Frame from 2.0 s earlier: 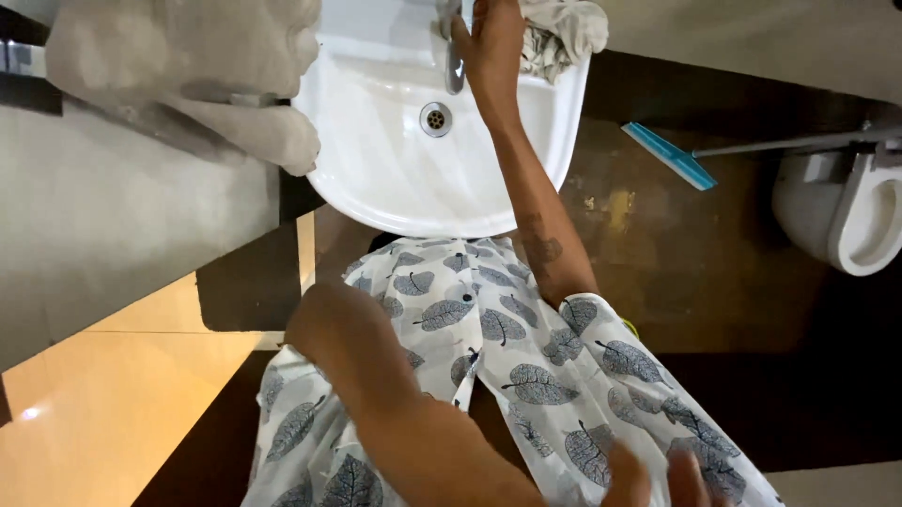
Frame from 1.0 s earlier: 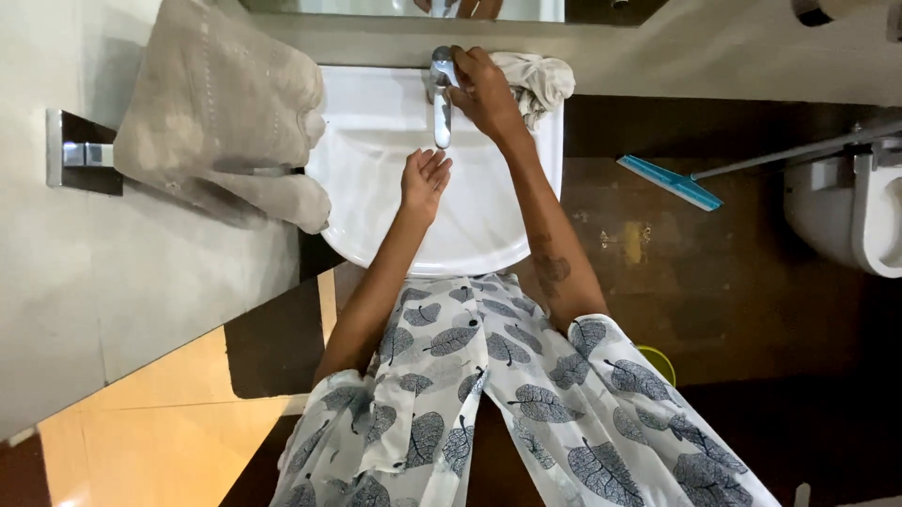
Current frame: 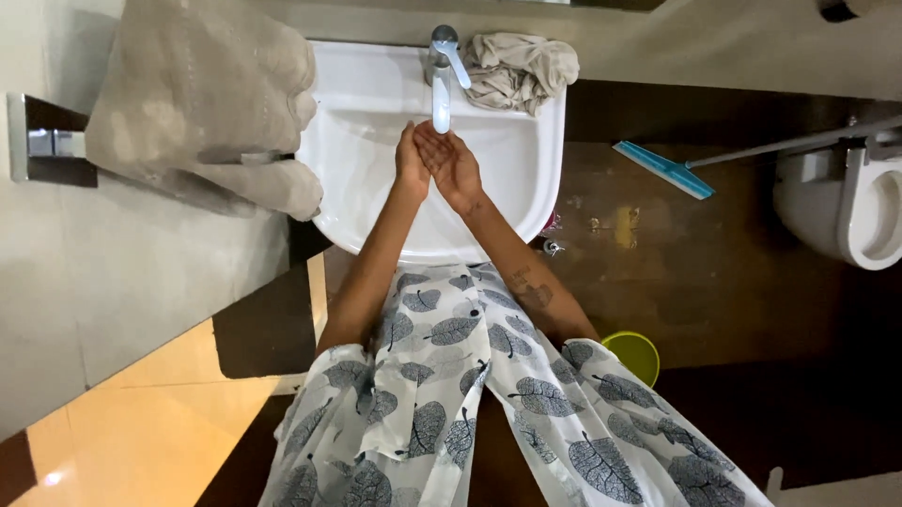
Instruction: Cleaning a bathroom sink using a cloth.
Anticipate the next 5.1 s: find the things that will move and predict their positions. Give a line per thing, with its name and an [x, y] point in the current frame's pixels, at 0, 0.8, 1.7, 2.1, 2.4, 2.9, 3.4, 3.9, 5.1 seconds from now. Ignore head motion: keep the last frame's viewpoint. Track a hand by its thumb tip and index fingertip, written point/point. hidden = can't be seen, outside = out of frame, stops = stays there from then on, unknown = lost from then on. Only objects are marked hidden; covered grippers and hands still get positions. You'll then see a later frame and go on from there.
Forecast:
left hand: [407, 122]/[431, 120] [417, 130]/[435, 129] [450, 123]/[453, 132] [415, 141]/[431, 150] [406, 153]/[411, 146] [378, 143]/[400, 139] [390, 125]/[415, 122] [405, 132]/[414, 133] [444, 113]/[459, 111]
right hand: [455, 126]/[428, 123] [442, 115]/[433, 118] [492, 142]/[481, 147] [455, 130]/[441, 129] [407, 126]/[392, 126] [405, 136]/[391, 137] [449, 120]/[435, 113] [438, 132]/[426, 129] [453, 168]/[466, 185]

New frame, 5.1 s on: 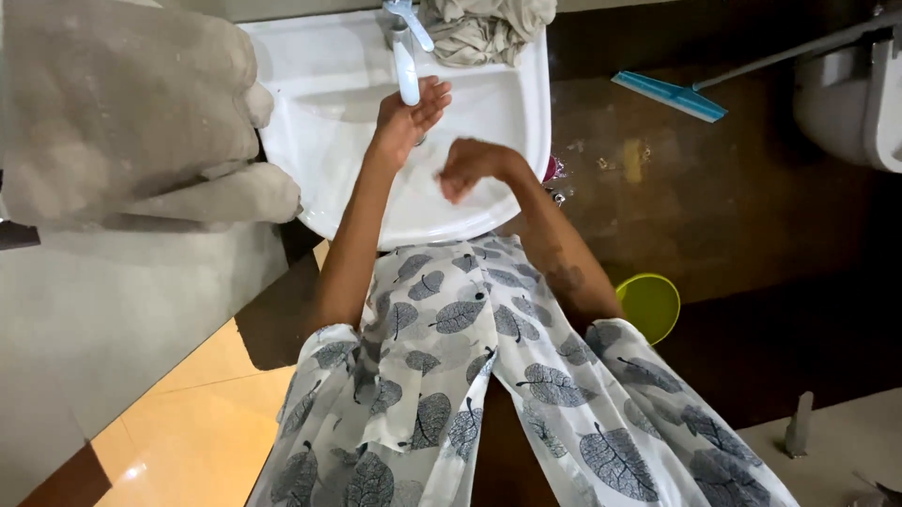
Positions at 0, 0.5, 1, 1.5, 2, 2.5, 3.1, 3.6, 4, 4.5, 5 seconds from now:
left hand: [415, 87]/[431, 82] [361, 93]/[386, 121] [398, 91]/[409, 79] [356, 95]/[376, 126] [347, 139]/[365, 136] [336, 123]/[359, 119] [354, 116]/[362, 92] [326, 98]/[350, 98] [389, 102]/[400, 83] [406, 96]/[409, 82] [366, 86]/[378, 91]
right hand: [432, 148]/[449, 165] [411, 80]/[392, 81] [455, 130]/[463, 137] [408, 79]/[390, 93] [354, 105]/[343, 107] [373, 128]/[371, 137] [411, 76]/[393, 88] [339, 166]/[335, 169] [418, 83]/[398, 89] [415, 167]/[411, 171] [411, 93]/[399, 98]

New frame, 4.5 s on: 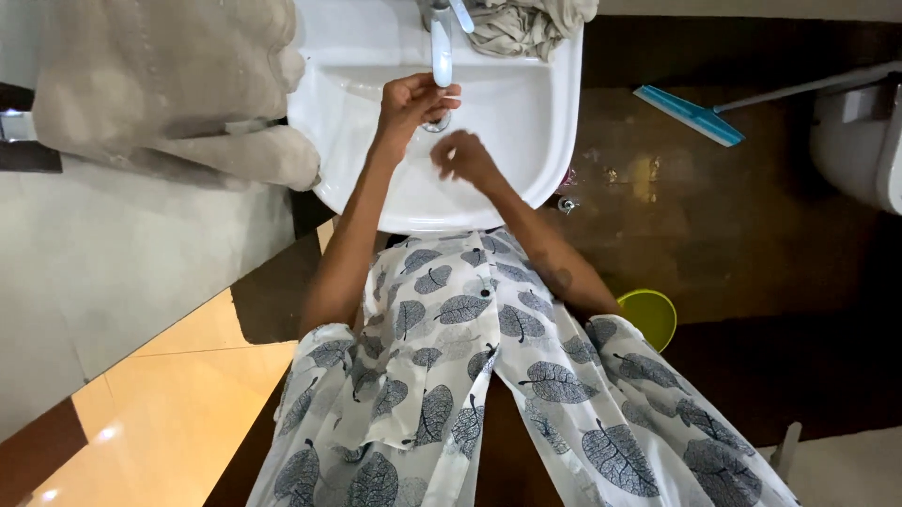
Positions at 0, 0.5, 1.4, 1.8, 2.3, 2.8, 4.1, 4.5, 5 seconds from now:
left hand: [444, 89]/[449, 76] [405, 76]/[415, 83] [419, 79]/[428, 68] [422, 88]/[426, 84] [442, 90]/[450, 74] [406, 81]/[416, 79] [446, 93]/[450, 84] [416, 78]/[427, 89] [431, 83]/[454, 90]
right hand: [443, 162]/[438, 166] [446, 88]/[435, 92] [432, 156]/[425, 163] [468, 87]/[447, 95] [447, 122]/[443, 128] [446, 96]/[430, 104] [516, 110]/[535, 110] [448, 97]/[429, 100] [493, 167]/[508, 176]

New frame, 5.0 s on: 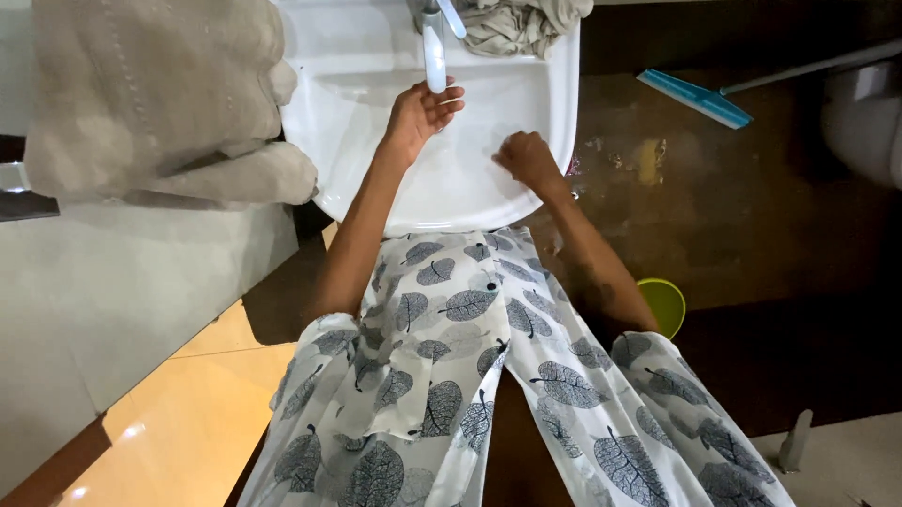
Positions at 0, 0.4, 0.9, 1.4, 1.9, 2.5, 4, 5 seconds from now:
left hand: [424, 78]/[448, 83] [442, 83]/[440, 94] [390, 123]/[407, 132] [397, 101]/[419, 104] [450, 87]/[448, 94] [439, 114]/[440, 121] [391, 81]/[413, 88] [404, 88]/[412, 114]
right hand: [491, 161]/[507, 170] [492, 92]/[491, 129] [406, 110]/[417, 108] [410, 90]/[406, 92] [470, 116]/[479, 146] [473, 128]/[476, 150] [418, 80]/[407, 85] [416, 115]/[415, 119]

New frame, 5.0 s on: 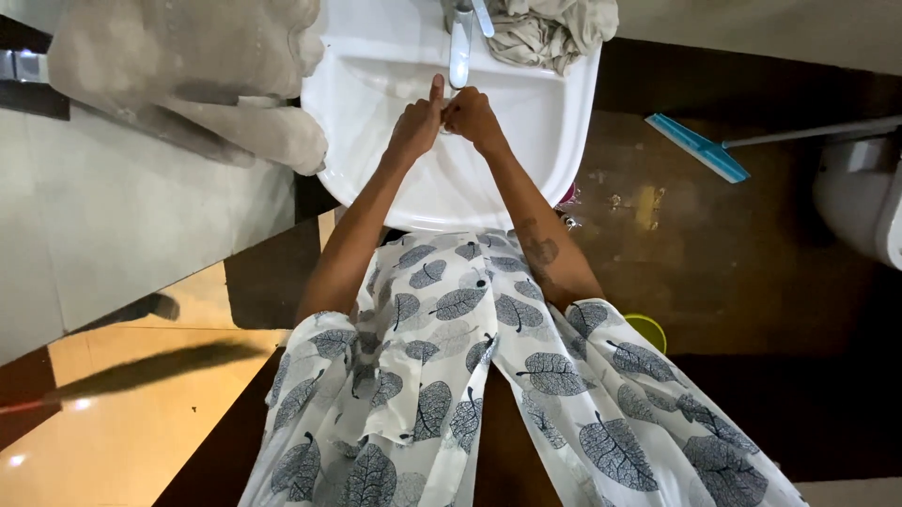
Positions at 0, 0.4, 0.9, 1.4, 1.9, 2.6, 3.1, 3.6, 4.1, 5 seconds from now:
left hand: [439, 86]/[440, 114] [417, 73]/[443, 102] [390, 86]/[449, 92] [369, 90]/[417, 85] [371, 85]/[418, 82] [396, 47]/[395, 35] [395, 87]/[409, 77] [388, 87]/[395, 79] [403, 85]/[422, 85] [421, 122]/[418, 118]
right hand: [446, 115]/[444, 118] [453, 93]/[449, 99] [463, 79]/[450, 83] [431, 84]/[424, 78] [448, 83]/[432, 80] [451, 108]/[442, 106] [415, 78]/[399, 86] [421, 93]/[410, 87] [436, 85]/[421, 79] [386, 98]/[371, 104]

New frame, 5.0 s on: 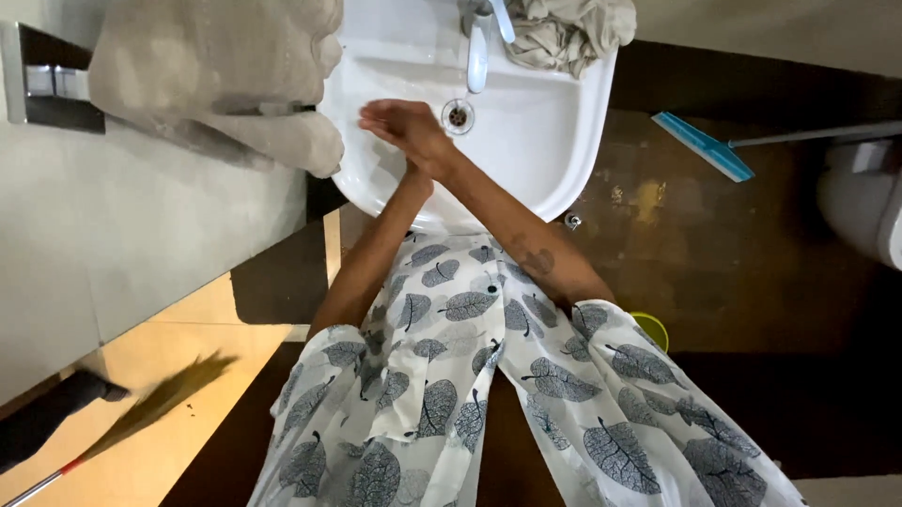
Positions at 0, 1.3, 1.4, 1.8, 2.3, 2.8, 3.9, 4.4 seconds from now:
left hand: [423, 131]/[419, 127] [369, 80]/[377, 81] [372, 85]/[382, 87] [409, 83]/[421, 87] [446, 85]/[460, 60] [444, 70]/[435, 51] [448, 73]/[458, 71] [458, 86]/[457, 82]
right hand: [388, 111]/[373, 116] [370, 192]/[366, 195] [390, 191]/[386, 194] [459, 78]/[441, 79] [414, 197]/[410, 200] [451, 79]/[440, 74] [470, 90]/[459, 90] [514, 111]/[521, 96]

